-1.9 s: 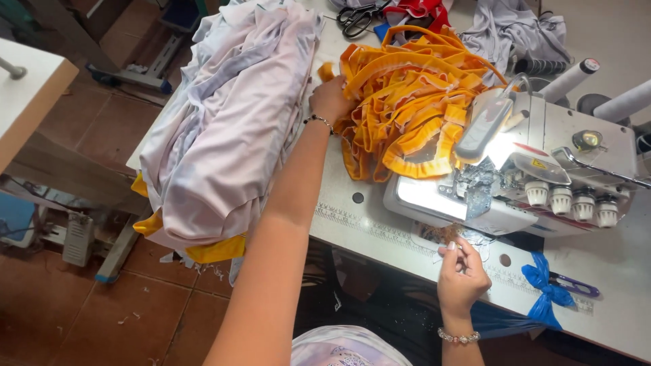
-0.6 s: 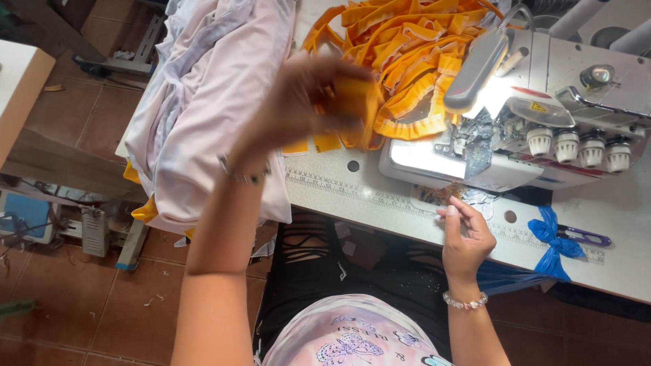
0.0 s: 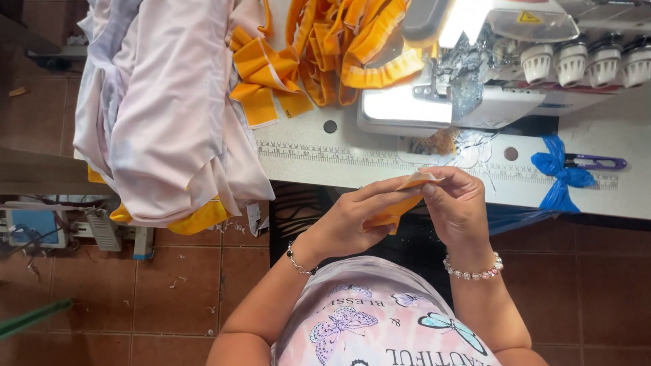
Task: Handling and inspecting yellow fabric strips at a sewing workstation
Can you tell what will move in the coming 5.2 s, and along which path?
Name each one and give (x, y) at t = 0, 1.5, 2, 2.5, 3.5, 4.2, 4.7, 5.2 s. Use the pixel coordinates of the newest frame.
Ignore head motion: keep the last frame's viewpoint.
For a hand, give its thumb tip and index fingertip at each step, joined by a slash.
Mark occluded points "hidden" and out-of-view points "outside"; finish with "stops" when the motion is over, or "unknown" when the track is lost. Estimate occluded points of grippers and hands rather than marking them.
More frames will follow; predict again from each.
yellow fabric strip: (397, 203) (407, 185) (413, 199) (397, 191) (427, 161) (435, 161) (427, 157) (428, 155)
bunch of sewn yellow bands: (351, 46) (351, 46) (358, 14) (350, 41) stops
left hand: (393, 226)/(415, 193) (397, 137)/(394, 123) (366, 12)/(362, 17) (405, 178)/(403, 169) (435, 110)/(433, 105) (444, 118)/(434, 98) (425, 207)/(414, 185) (427, 208)/(433, 203)
right hand: (425, 186)/(423, 173) (416, 182)/(420, 183) (431, 186)/(429, 187) (390, 202)/(391, 194) (418, 176)/(421, 175) (433, 163)/(434, 160) (429, 154)/(431, 148) (412, 177)/(412, 177)

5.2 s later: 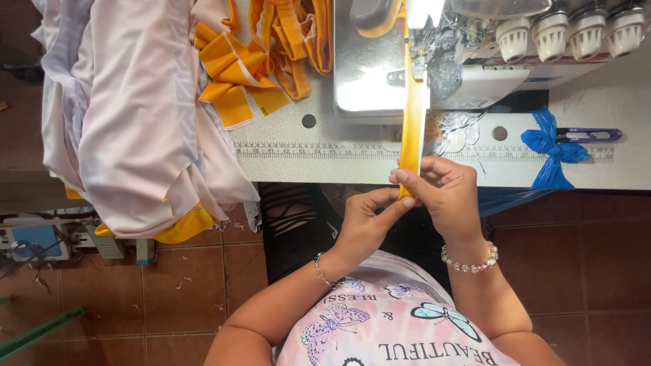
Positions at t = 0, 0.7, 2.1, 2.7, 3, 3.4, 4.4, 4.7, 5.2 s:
yellow fabric strip: (412, 142) (412, 136) (411, 131) stops
left hand: (414, 199)/(421, 193) (415, 191)/(414, 184) (412, 192)/(414, 190) (416, 198)/(421, 191) (413, 196)/(416, 189) (415, 193)/(417, 188) (412, 198)/(410, 186) (410, 199)/(405, 185) (409, 201)/(411, 194)
right hand: (397, 167)/(398, 166) (397, 151)/(401, 147) (417, 144)/(407, 147) (397, 159)/(400, 157) (400, 153)/(401, 153) (398, 161)/(400, 162) (399, 159)/(400, 159) (400, 154)/(401, 154) (396, 172)/(398, 170)

